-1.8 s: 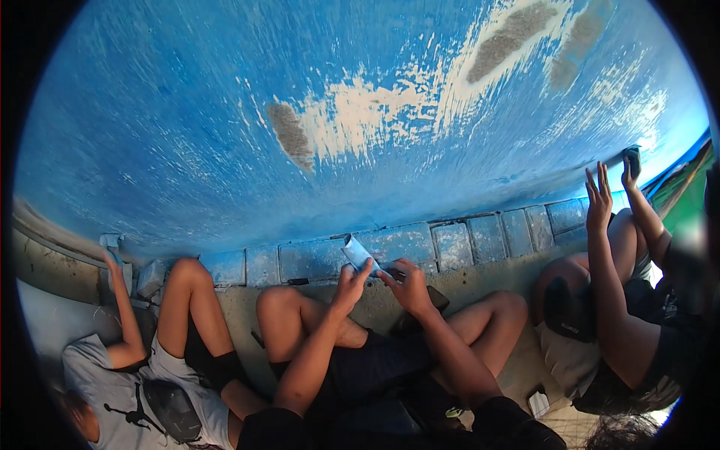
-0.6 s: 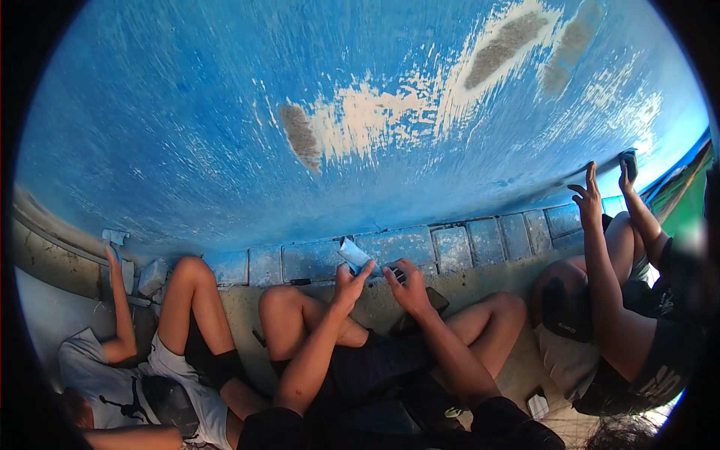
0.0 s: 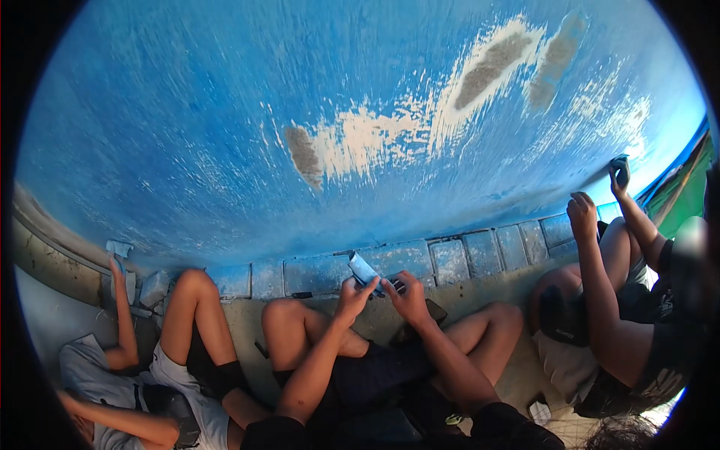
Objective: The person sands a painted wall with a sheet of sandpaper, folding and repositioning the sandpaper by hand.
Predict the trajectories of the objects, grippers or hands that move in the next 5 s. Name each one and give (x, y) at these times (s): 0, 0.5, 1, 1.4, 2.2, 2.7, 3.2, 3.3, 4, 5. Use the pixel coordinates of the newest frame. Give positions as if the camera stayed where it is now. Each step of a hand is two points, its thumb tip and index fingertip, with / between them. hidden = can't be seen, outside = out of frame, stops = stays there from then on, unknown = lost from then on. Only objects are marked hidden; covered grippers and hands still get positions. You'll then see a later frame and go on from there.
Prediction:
blue sandpaper sheet: (363, 270) (365, 271) (364, 270) (365, 269) (382, 283) (388, 283) (392, 279) (388, 279) (379, 282) (332, 119)
left hand: (375, 277)/(374, 281) (378, 279)/(372, 287) (378, 278)/(372, 285) (379, 279)/(373, 284) (385, 292)/(375, 287) (387, 286)/(378, 282) (385, 289)/(391, 277) (386, 290)/(389, 276) (381, 294)/(385, 273) (328, 133)/(344, 93)
right hand: (386, 281)/(392, 281) (386, 283)/(390, 282) (385, 282)/(392, 282) (385, 282)/(391, 280) (380, 289)/(393, 277) (396, 273)/(402, 270) (398, 269)/(399, 270) (399, 268)/(400, 268) (409, 265)/(404, 271) (399, 277)/(398, 281)

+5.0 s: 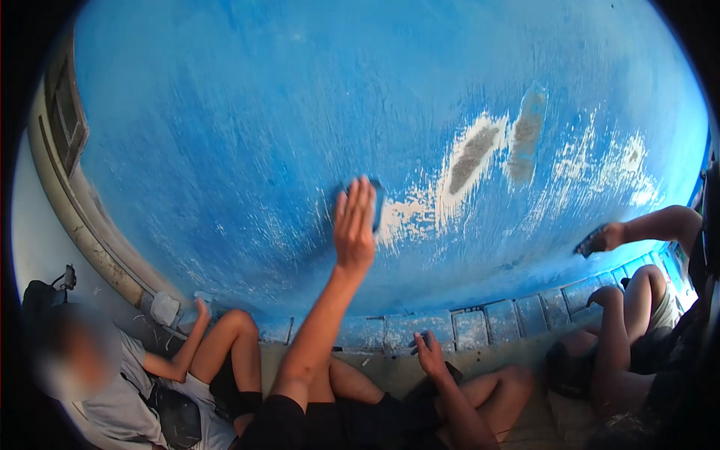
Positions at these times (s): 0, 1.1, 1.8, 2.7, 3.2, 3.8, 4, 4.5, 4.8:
blue sandpaper sheet: (362, 202) (372, 231) (380, 254) (384, 225) (393, 210) (401, 310) (394, 332) (404, 331) (403, 329)
left hand: (361, 212)/(370, 186) (395, 245)/(374, 219) (396, 264)/(383, 240) (399, 249)/(390, 220) (401, 236)/(398, 207) (402, 321)/(399, 301) (395, 340)/(396, 344) (392, 329)/(397, 333) (394, 327)/(398, 331)
right hand: (417, 335)/(417, 339) (413, 337)/(416, 341) (420, 329)/(417, 335) (432, 325)/(421, 334) (431, 326)/(420, 335) (438, 327)/(427, 333) (430, 328)/(426, 332) (409, 337)/(416, 333) (407, 343)/(420, 333)

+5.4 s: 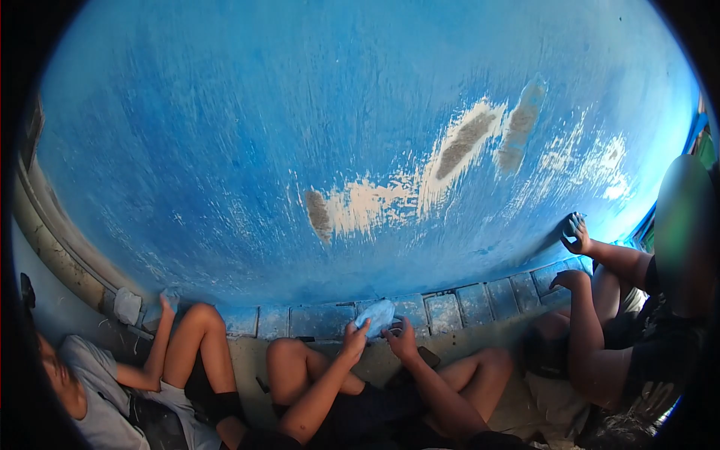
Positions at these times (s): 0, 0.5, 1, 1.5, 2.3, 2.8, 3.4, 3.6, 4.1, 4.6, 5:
blue sandpaper sheet: (375, 317) (333, 293) (364, 202) (372, 212) (372, 149) (378, 203) (373, 217) (372, 177) (372, 218) (365, 223) (363, 203)
left hand: (370, 321)/(372, 324) (334, 306)/(335, 298) (369, 230)/(365, 205) (375, 233)/(372, 208) (375, 189)/(375, 159) (367, 231)/(377, 207) (365, 241)/(374, 221) (367, 207)/(374, 181) (366, 243)/(371, 221) (363, 245)/(367, 225) (362, 223)/(365, 197)
right hand: (382, 331)/(393, 318) (400, 317)/(407, 307) (389, 324)/(394, 321) (390, 321)/(395, 320) (391, 324)/(395, 323) (390, 325)/(394, 324) (390, 326)/(393, 324) (388, 325)/(391, 323) (387, 330)/(392, 328) (386, 332)/(390, 330) (382, 338)/(387, 336)

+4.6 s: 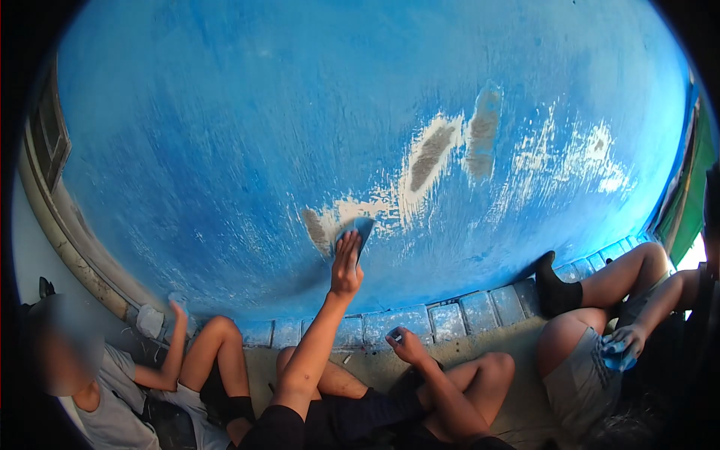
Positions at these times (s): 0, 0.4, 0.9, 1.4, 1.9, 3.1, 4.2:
blue sandpaper sheet: (356, 235) (349, 216) (356, 235) (355, 204) (360, 204) (357, 224) (362, 312)
left hand: (356, 255)/(356, 237) (350, 234)/(349, 211) (361, 254)/(357, 234) (359, 227)/(357, 205) (347, 231)/(358, 208) (355, 247)/(357, 227) (355, 318)/(360, 313)
right hand: (387, 338)/(392, 336) (383, 344)/(389, 342) (385, 346)/(390, 344) (383, 344)/(389, 342) (382, 347)/(387, 346) (383, 352)/(390, 350) (393, 335)/(398, 333)

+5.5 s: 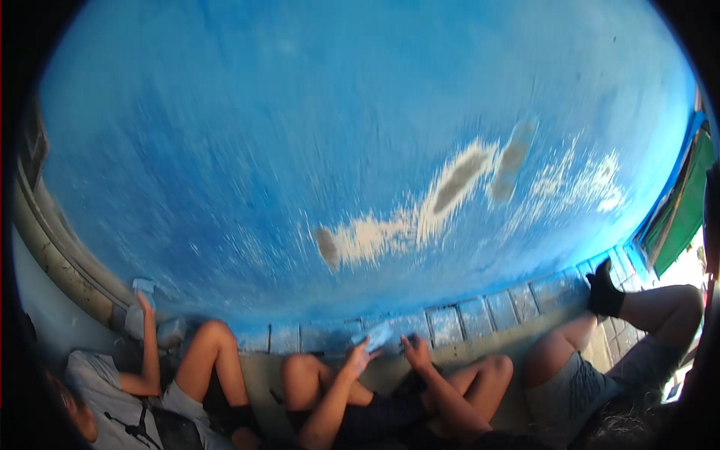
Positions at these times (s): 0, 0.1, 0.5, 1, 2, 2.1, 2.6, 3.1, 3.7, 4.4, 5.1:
blue sandpaper sheet: (374, 337) (370, 337) (380, 340) (376, 339) (376, 327) (379, 329) (373, 332) (378, 331) (375, 329) (377, 329) (353, 319)
left hand: (368, 337)/(373, 332) (365, 336)/(371, 331) (376, 339)/(378, 335) (373, 335)/(374, 331) (374, 330)/(376, 326) (375, 332)/(374, 330) (370, 333)/(370, 328) (378, 333)/(377, 332) (375, 331)/(375, 331) (378, 332)/(376, 332) (355, 327)/(353, 323)
right hand: (402, 337)/(405, 342) (400, 340)/(405, 346) (403, 332)/(406, 338) (399, 337)/(404, 340) (394, 338)/(396, 334) (396, 338)/(400, 335) (393, 337)/(395, 335) (392, 342)/(395, 340) (387, 342)/(391, 339) (387, 343)/(390, 339) (389, 338)/(390, 334)

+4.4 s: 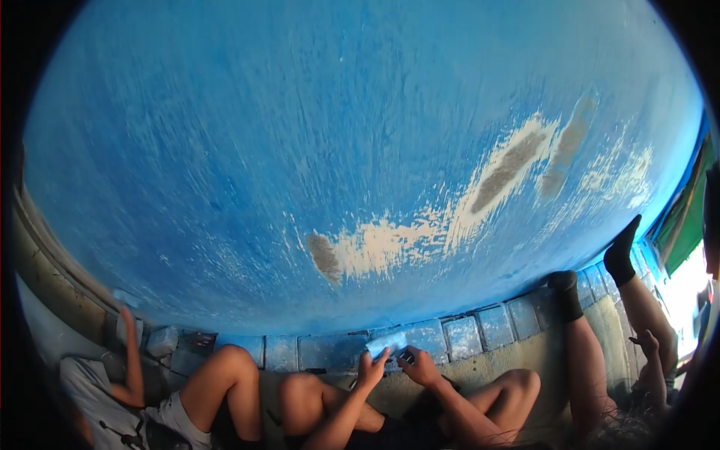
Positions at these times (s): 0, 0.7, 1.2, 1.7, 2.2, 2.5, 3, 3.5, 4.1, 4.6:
blue sandpaper sheet: (387, 345) (359, 337) (350, 266) (363, 231) (356, 182) (379, 274) (394, 256) (416, 220) (417, 201) (398, 262)
left hand: (388, 350)/(386, 348) (362, 347)/(360, 341) (364, 274)/(345, 248) (384, 258)/(355, 219) (404, 221)/(362, 170) (400, 291)/(383, 262) (415, 273)/(395, 241) (440, 248)/(420, 207) (445, 240)/(427, 189) (420, 285)/(403, 253)
right hand: (399, 362)/(403, 357) (402, 355)/(402, 350) (421, 365)/(422, 360) (416, 361)/(416, 355) stops

